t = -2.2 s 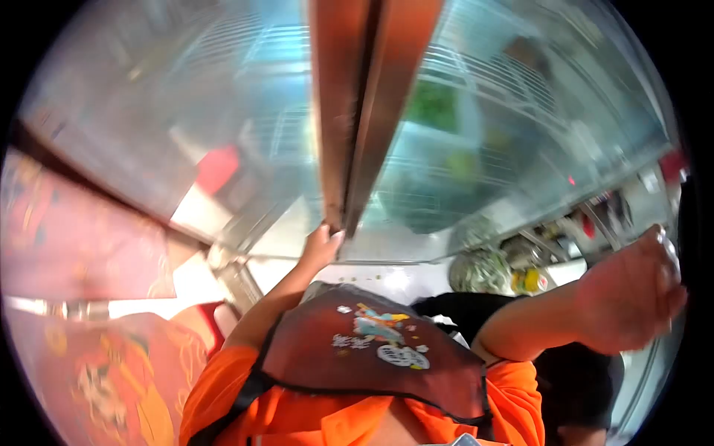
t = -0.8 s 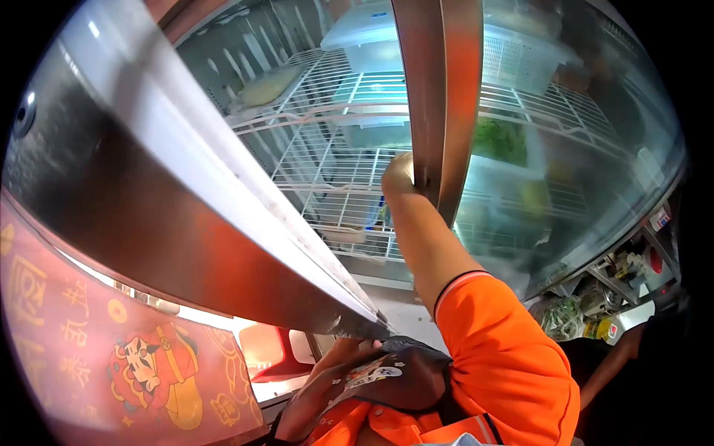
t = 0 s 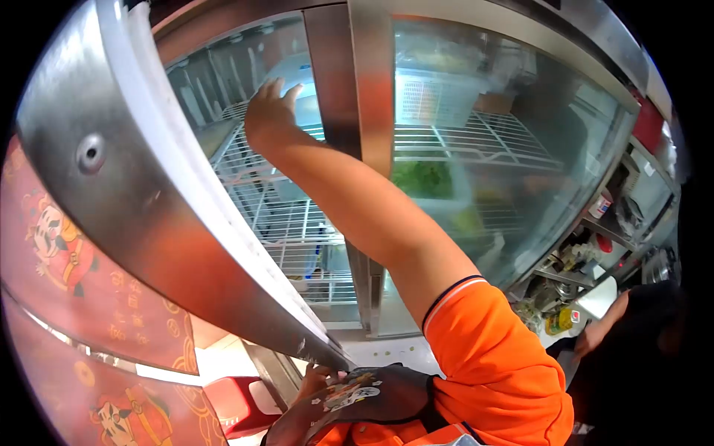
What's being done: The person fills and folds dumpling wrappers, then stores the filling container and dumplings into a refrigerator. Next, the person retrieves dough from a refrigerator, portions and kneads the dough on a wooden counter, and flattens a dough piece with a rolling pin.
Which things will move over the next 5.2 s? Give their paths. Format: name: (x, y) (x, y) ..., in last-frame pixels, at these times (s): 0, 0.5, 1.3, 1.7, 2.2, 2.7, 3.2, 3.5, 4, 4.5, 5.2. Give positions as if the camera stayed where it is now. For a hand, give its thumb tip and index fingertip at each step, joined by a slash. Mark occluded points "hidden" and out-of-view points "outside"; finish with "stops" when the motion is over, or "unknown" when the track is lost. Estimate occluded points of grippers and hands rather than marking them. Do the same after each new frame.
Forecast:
steel-framed glass refrigerator door: (156, 217) (200, 211) (235, 298) (251, 299) (259, 282) (250, 268) (258, 286) (218, 239) (201, 286) (194, 298) (226, 261)
lump of pale dough: (326, 222) (326, 222) (326, 222) (326, 222) (326, 222) (326, 222) (326, 222) (326, 222) hidden hidden (369, 301)
left hand: (344, 380)/(340, 378) (353, 355)/(348, 355) (341, 366)/(342, 361) (341, 365)/(341, 360) (344, 359)/(344, 354) (348, 348)/(347, 343) (348, 352)/(343, 348) (345, 364)/(343, 362) (332, 372)/(333, 369) (329, 377)/(329, 374) (343, 348)/(341, 345)
right hand: (259, 128)/(261, 94) (380, 253)/(371, 245) (372, 300)/(377, 288) (370, 298)/(375, 289) (365, 301)/(375, 288) (364, 304)/(375, 289) (354, 313)/(350, 309) (317, 263)/(323, 255) (319, 223)/(327, 219) (314, 229)/(320, 225) (372, 318)/(376, 311)

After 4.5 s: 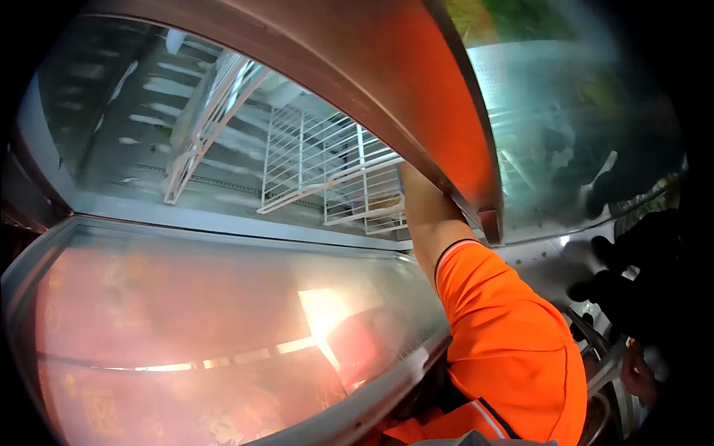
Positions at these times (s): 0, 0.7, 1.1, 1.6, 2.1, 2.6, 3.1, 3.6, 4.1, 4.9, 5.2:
steel-framed glass refrigerator door: (212, 334) (247, 256) (289, 195) (235, 228) (235, 228) hidden hidden hidden hidden hidden hidden
lump of pale dough: hidden (484, 258) (525, 298) (292, 321) (266, 349) (254, 360) (235, 362) (209, 358) (213, 362) (197, 374) (204, 391)
thin clear plastic bag with handles: hidden (482, 249) (552, 289) (280, 317) (235, 360) (252, 360) (228, 364) (199, 359) (197, 362) (187, 377) (193, 394)
pink printed curtain panel with white back: (207, 362) (207, 362) (207, 362) (207, 362) (207, 362) (196, 277) (214, 233) (174, 299) (240, 205) (240, 205) hidden
pink printed curtain panel: (231, 442) (231, 442) (231, 442) (231, 442) (231, 442) (234, 433) (204, 417) (197, 404) (197, 404) hidden hidden
left hand: (440, 361)/(442, 355) (462, 314)/(460, 309) (473, 254)/(456, 238) (250, 331)/(266, 310) (235, 356)/(239, 348) (246, 366)/(249, 363) (225, 368)/(231, 369) (197, 361)/(202, 363) (201, 366)/(205, 366) (189, 377)/(190, 379) (192, 395)/(192, 396)
right hand: (398, 133)/(404, 125) (503, 273)/(508, 262) (560, 324)/(560, 269) (290, 321)/(287, 314) (215, 359)/(214, 357) (152, 284)/(150, 282) (143, 244)/(141, 237) (197, 356)/(194, 358) (182, 355)/(185, 356) (179, 380)/(181, 379) (188, 391)/(187, 391)

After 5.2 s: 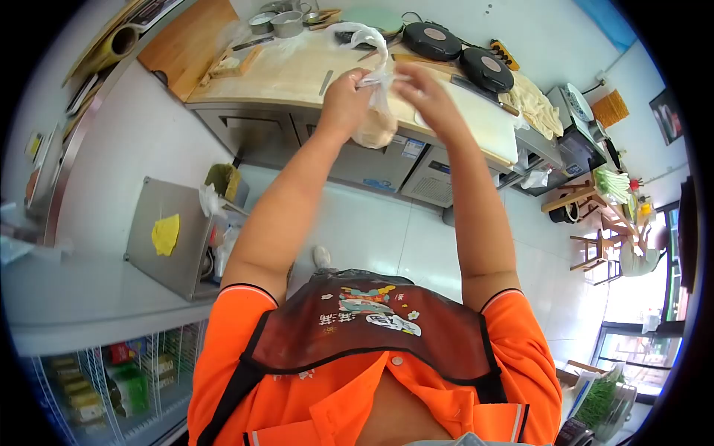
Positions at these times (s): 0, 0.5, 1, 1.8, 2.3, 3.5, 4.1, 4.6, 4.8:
lump of pale dough: (375, 127) (356, 72) (381, 78) stops
thin clear plastic bag with handles: (376, 95) (360, 52) (325, 68) (305, 82) (341, 74) (382, 68) stops
flat metal filling spatula: (326, 83) (326, 83) (326, 83) (326, 83) (326, 83) (326, 83) (335, 91) (317, 60) (287, 46)
left hand: (370, 87)/(369, 77) (332, 27)/(338, 32) (301, 44)/(303, 47) (309, 77)/(316, 70) (311, 70)/(317, 68) (294, 31)/(295, 32) (307, 58)/(305, 47) (296, 65)/(295, 52) (301, 69)/(304, 59)
right hand: (397, 85)/(400, 69) (390, 36)/(384, 41) (358, 67)/(361, 74) (326, 76)/(328, 83) (371, 52)/(367, 53) (382, 49)/(390, 46) (336, 95)/(342, 93) (313, 58)/(316, 60) (284, 41)/(286, 44)

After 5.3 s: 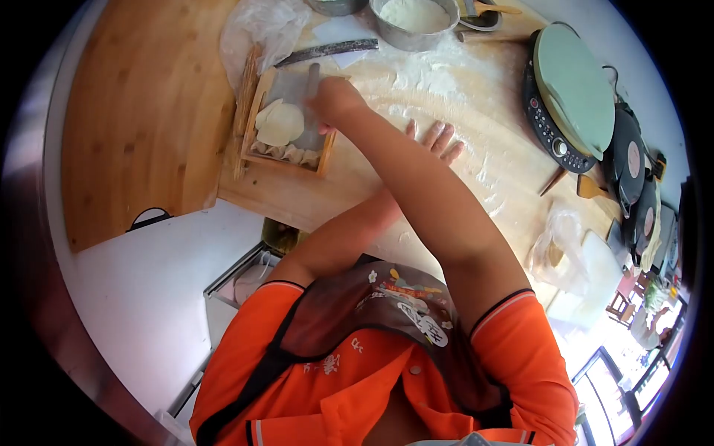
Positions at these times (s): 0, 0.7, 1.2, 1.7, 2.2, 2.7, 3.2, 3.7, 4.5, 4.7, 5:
flat metal filling spatula: (312, 91) (313, 86) (313, 86) (313, 86) hidden hidden hidden (288, 228) (317, 217) (332, 248) (399, 253)
wooden tray with dumplings and wrappers: (290, 123) (290, 123) (290, 123) (290, 123) (290, 123) (290, 123) (297, 133) (312, 275) (316, 254) (335, 284) (387, 332)
crumpled translucent plastic bag: (262, 33) (262, 33) (262, 33) (276, 21) (285, 93) (289, 99) (293, 60) hidden hidden hidden hidden
solid stainless steel refrigerator door: hidden hidden hidden hidden hidden hidden hidden hidden (467, 286) (464, 308) (475, 327)
left hand: (451, 177)/(459, 143) (307, 114)/(312, 84) (286, 112)/(277, 100) (248, 29)/(237, 25) (261, 140)/(271, 125) (236, 149)/(225, 147) (263, 163)/(258, 153) (285, 312)/(283, 300) (288, 278)/(289, 263) (306, 305)/(308, 293) (358, 350)/(353, 336)
right hand: (310, 103)/(320, 113) (546, 260)/(544, 256) (510, 232)/(509, 229) (431, 182)/(428, 177) (336, 139)/(325, 101) (335, 122)/(354, 89) (307, 35)/outside (456, 298)/(449, 293) (443, 284)/(440, 275) (447, 316)/(440, 311) (472, 350)/(464, 340)

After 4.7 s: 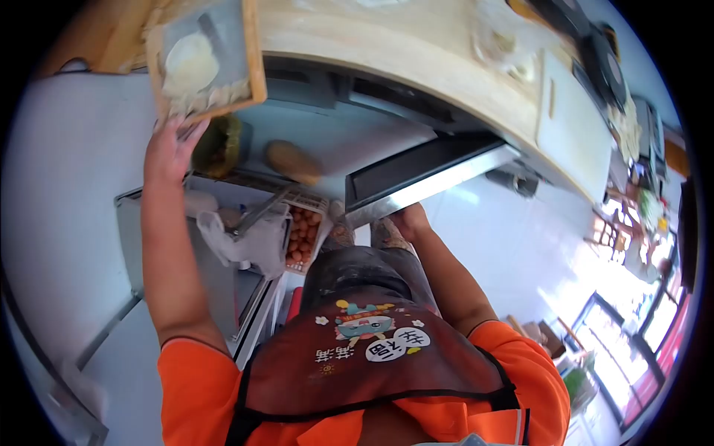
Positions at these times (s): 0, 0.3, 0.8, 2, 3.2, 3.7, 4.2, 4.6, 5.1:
lump of pale dough: (502, 47) (502, 47) (502, 47) (502, 47) (502, 47) (522, 57) outside outside outside
thin clear plastic bag with handles: (508, 39) (508, 39) (508, 39) (508, 39) (508, 39) (526, 49) outside outside outside
flat metal filling spatula: (211, 31) (304, 72) (392, 129) hidden hidden hidden hidden hidden hidden
wooden tray with dumplings and wrappers: (205, 58) (303, 165) (392, 150) hidden hidden hidden hidden hidden hidden
solid stainless steel refrigerator door: (424, 176) (448, 211) (470, 214) (457, 201) hidden hidden hidden hidden hidden
left hand: (178, 114)/(187, 108) (260, 210)/(254, 192) (363, 173)/(358, 162) (370, 48)/(373, 49) (387, 23)/outside (527, 49)/(524, 42) outside outside outside
right hand: (402, 190)/(392, 188) (452, 244)/(437, 236) (469, 277)/(480, 274) (436, 263)/(443, 258) (537, 52)/(544, 66) (560, 49)/(555, 44) outside outside outside

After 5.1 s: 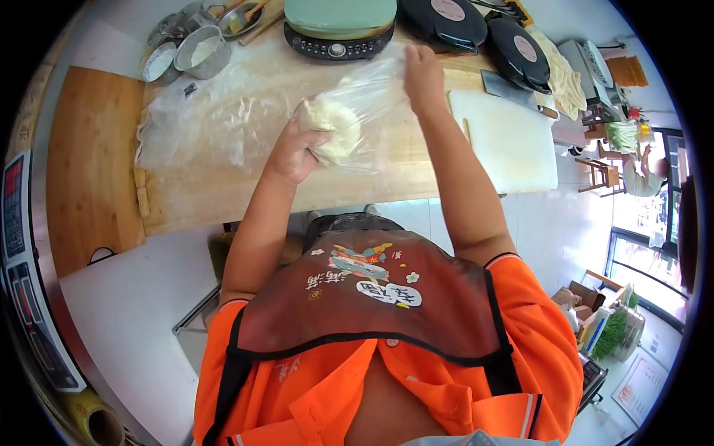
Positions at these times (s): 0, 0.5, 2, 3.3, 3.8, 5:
lump of pale dough: (331, 129) (318, 116) (299, 114) (289, 126) (289, 133) (294, 138)
thin clear plastic bag with handles: (363, 106) (349, 119) (344, 128) (332, 126) (330, 113) (323, 132)
left hand: (327, 139)/(327, 97) (299, 120)/(307, 83) (277, 114)/(279, 93) (264, 133)/(251, 116) (279, 134)/(281, 119) (270, 151)/(264, 145)
right hand: (408, 48)/(406, 56) (394, 63)/(383, 54) (370, 88)/(366, 95) (359, 122)/(369, 115) (357, 120)/(357, 119) (341, 108)/(353, 113)

